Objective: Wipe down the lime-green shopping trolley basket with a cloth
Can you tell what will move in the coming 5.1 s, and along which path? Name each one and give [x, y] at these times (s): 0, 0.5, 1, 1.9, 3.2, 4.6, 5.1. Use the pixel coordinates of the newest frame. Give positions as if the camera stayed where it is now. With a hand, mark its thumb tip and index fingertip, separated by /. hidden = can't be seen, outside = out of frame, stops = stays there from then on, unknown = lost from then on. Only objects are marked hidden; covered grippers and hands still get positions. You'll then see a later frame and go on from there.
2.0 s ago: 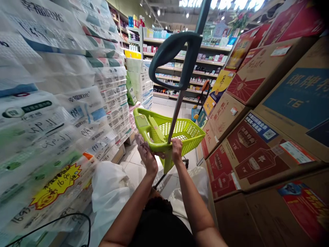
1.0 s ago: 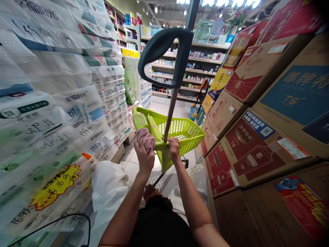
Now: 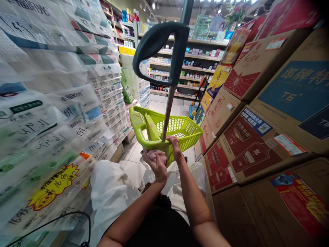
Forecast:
pinkish cleaning cloth: [156, 157] [137, 135] [151, 139] [137, 129] hidden [150, 125] [153, 126]
left hand: [155, 153]/[149, 151] [144, 142]/[146, 138] [147, 143]/[150, 139] [143, 136]/[143, 132] unknown
right hand: [176, 140]/[163, 142] [173, 140]/[164, 142] [167, 151]/[164, 144] [178, 149]/[175, 151] [177, 145]/[174, 147] [175, 137]/[175, 140] [181, 137]/[180, 142]

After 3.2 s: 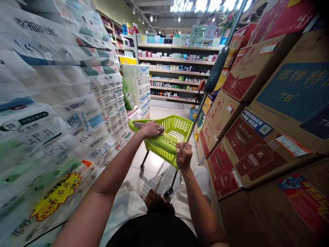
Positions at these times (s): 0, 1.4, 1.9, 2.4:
pinkish cleaning cloth: hidden [151, 130] [153, 131] [141, 134]
right hand: [178, 150]/[175, 152] [175, 141]/[176, 145] [182, 141]/[181, 146] [187, 142]/[186, 146]

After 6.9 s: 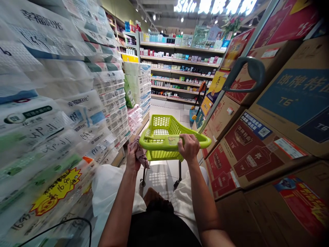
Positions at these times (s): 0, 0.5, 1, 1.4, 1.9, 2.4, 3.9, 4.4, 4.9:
lime-green shopping trolley: [168, 137] [168, 135] [173, 138] [175, 136] [175, 134] [174, 136] [172, 136] [170, 134] [169, 136]
pinkish cleaning cloth: [140, 154] [143, 149] [150, 143] [170, 144] [166, 135] [157, 149] [164, 157] [160, 152] [159, 152]
left hand: [138, 142]/[133, 144] [139, 136]/[136, 138] [153, 143]/[152, 140] [168, 147]/[172, 142] [168, 140]/[170, 136] [159, 145]/[158, 144] [169, 160]/[166, 156] [161, 156]/[159, 150] [162, 153]/[160, 147]
right hand: [181, 140]/[179, 138] [181, 140]/[180, 137] [196, 140]/[191, 137] [187, 147]/[180, 150] [190, 146]/[182, 149] [190, 147]/[182, 148] [189, 147]/[182, 151] [196, 146]/[188, 152] [184, 146]/[180, 143]

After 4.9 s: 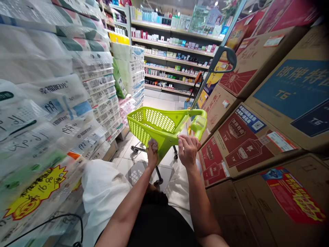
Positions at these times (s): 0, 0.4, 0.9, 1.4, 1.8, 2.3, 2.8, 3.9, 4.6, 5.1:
pinkish cleaning cloth: [153, 145] [150, 136] [160, 138] [148, 137] [152, 133] [164, 134] [140, 131] [166, 149] [147, 135] [147, 135]
left hand: [156, 146]/[154, 140] [155, 140]/[153, 135] [156, 141]/[159, 134] [148, 142]/[150, 135] [155, 142]/[156, 133] [158, 141]/[162, 130] [145, 139]/[144, 129] [163, 154]/[169, 149] [151, 143]/[151, 135] [151, 144]/[153, 133]
right hand: [180, 140]/[176, 137] [184, 140]/[178, 137] [187, 139]/[180, 138] [193, 137]/[186, 144] [192, 135]/[190, 134] [185, 136]/[182, 133] [185, 136]/[183, 134] [185, 137]/[183, 133] [191, 135]/[188, 136] [184, 135]/[181, 135]

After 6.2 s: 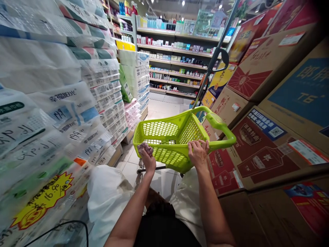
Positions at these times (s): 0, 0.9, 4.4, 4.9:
pinkish cleaning cloth: [146, 148] [157, 147] hidden hidden
left hand: [147, 152]/[142, 145] [159, 155]/[157, 144] unknown
right hand: [189, 145]/[187, 144] [197, 144]/[196, 140] [204, 145]/[198, 141] [205, 146]/[198, 142]

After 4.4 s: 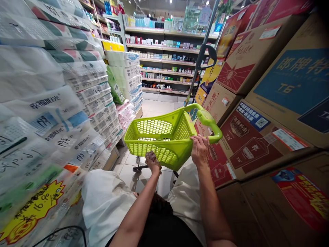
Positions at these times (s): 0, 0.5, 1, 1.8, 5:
pinkish cleaning cloth: hidden hidden hidden [137, 145] [142, 152]
right hand: [195, 142]/[189, 139] [196, 142]/[189, 139] [196, 142]/[189, 139] [200, 142]/[192, 141] [173, 148]/[170, 153]

